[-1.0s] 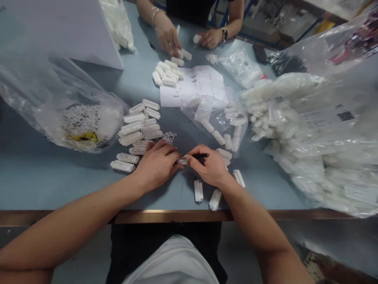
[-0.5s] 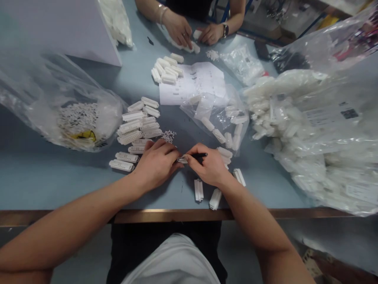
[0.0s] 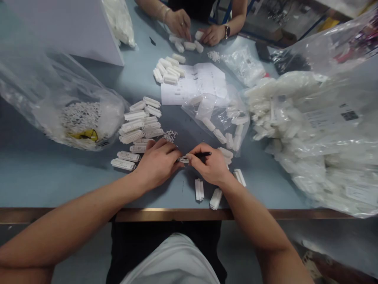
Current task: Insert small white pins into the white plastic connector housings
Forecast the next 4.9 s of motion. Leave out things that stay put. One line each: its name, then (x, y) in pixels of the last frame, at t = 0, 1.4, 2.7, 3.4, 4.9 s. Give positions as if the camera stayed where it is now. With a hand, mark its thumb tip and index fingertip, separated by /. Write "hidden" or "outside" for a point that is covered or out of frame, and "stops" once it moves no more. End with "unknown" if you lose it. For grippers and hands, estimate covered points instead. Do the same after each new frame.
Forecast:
right hand: (188, 155)/(190, 158) (186, 157)/(187, 160) (195, 154)/(199, 159) (192, 157)/(194, 161) (194, 154)/(197, 159)

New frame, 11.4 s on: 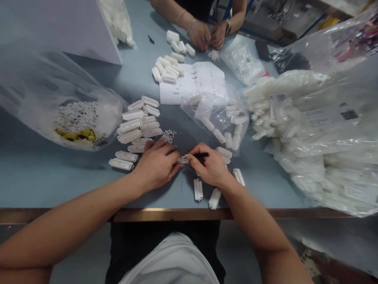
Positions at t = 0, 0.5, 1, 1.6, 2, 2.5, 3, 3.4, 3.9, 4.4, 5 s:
black pen-like tool: (199, 155) (197, 156) (200, 155) (200, 156) (198, 158) (202, 154) (202, 155) (199, 157) (206, 152) stops

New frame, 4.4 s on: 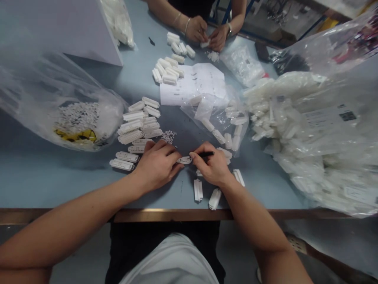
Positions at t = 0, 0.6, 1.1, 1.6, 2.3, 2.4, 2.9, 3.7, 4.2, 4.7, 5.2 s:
black pen-like tool: (203, 154) (205, 154) (204, 154) (207, 154) (219, 152) (218, 153) (239, 147) (234, 143) (199, 160) (194, 151) (195, 144)
white plastic connector housing: (184, 160) (185, 160) (184, 160) (185, 160) (171, 138) (150, 120) (129, 91) stops
white plastic connector housing: (201, 173) (201, 173) (201, 173) (201, 173) (201, 173) (201, 173) (201, 173) (197, 161) (185, 158) stops
left hand: (181, 163)/(178, 160) (181, 163)/(179, 160) (180, 163)/(177, 160) (182, 163)/(178, 159) (167, 142)/(164, 135) (150, 127)/(145, 120) (148, 129)/(151, 117) (184, 165)/(189, 166) (168, 151)/(174, 149) (167, 156)/(172, 149) (166, 154)/(167, 158)
right hand: (191, 153)/(194, 158) (192, 153)/(196, 158) (192, 153)/(197, 158) (194, 151)/(198, 157) (205, 146)/(207, 152) (205, 147)/(206, 154) (228, 138)/(225, 148) (228, 136)/(221, 145) (191, 160)/(189, 156) (196, 152)/(192, 148) (200, 148)/(196, 144)

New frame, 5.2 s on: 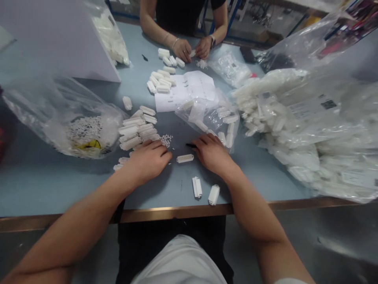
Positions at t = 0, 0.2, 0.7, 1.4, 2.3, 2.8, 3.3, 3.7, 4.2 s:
left hand: (164, 156)/(167, 160) (166, 157)/(167, 159) (178, 155)/(177, 157) (173, 154)/(178, 152) (167, 153)/(174, 149) (167, 154)/(173, 152) (169, 155)/(173, 154) (170, 153)/(174, 153) (176, 159)/(179, 152)
right hand: (196, 148)/(192, 145) (196, 145)/(192, 142) (183, 158)/(177, 157) (198, 152)/(192, 155) (185, 157)/(185, 159) (185, 157)/(185, 159) (189, 157)/(182, 157) (190, 159)/(180, 159) (185, 159)/(178, 160)

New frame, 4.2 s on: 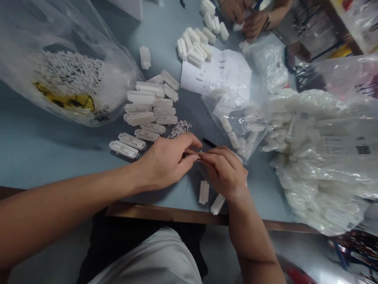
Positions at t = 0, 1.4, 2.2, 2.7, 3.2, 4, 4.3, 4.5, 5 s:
left hand: (194, 156)/(198, 148) (192, 156)/(189, 152) (191, 155)/(187, 154) (184, 152)/(180, 153) (189, 158)/(187, 154) stops
right hand: (204, 159)/(197, 158) (203, 153)/(198, 154) (203, 160)/(198, 158) (206, 161)/(205, 157) (203, 150)/(200, 153) (210, 152)/(203, 153) (205, 154)/(198, 156) stops

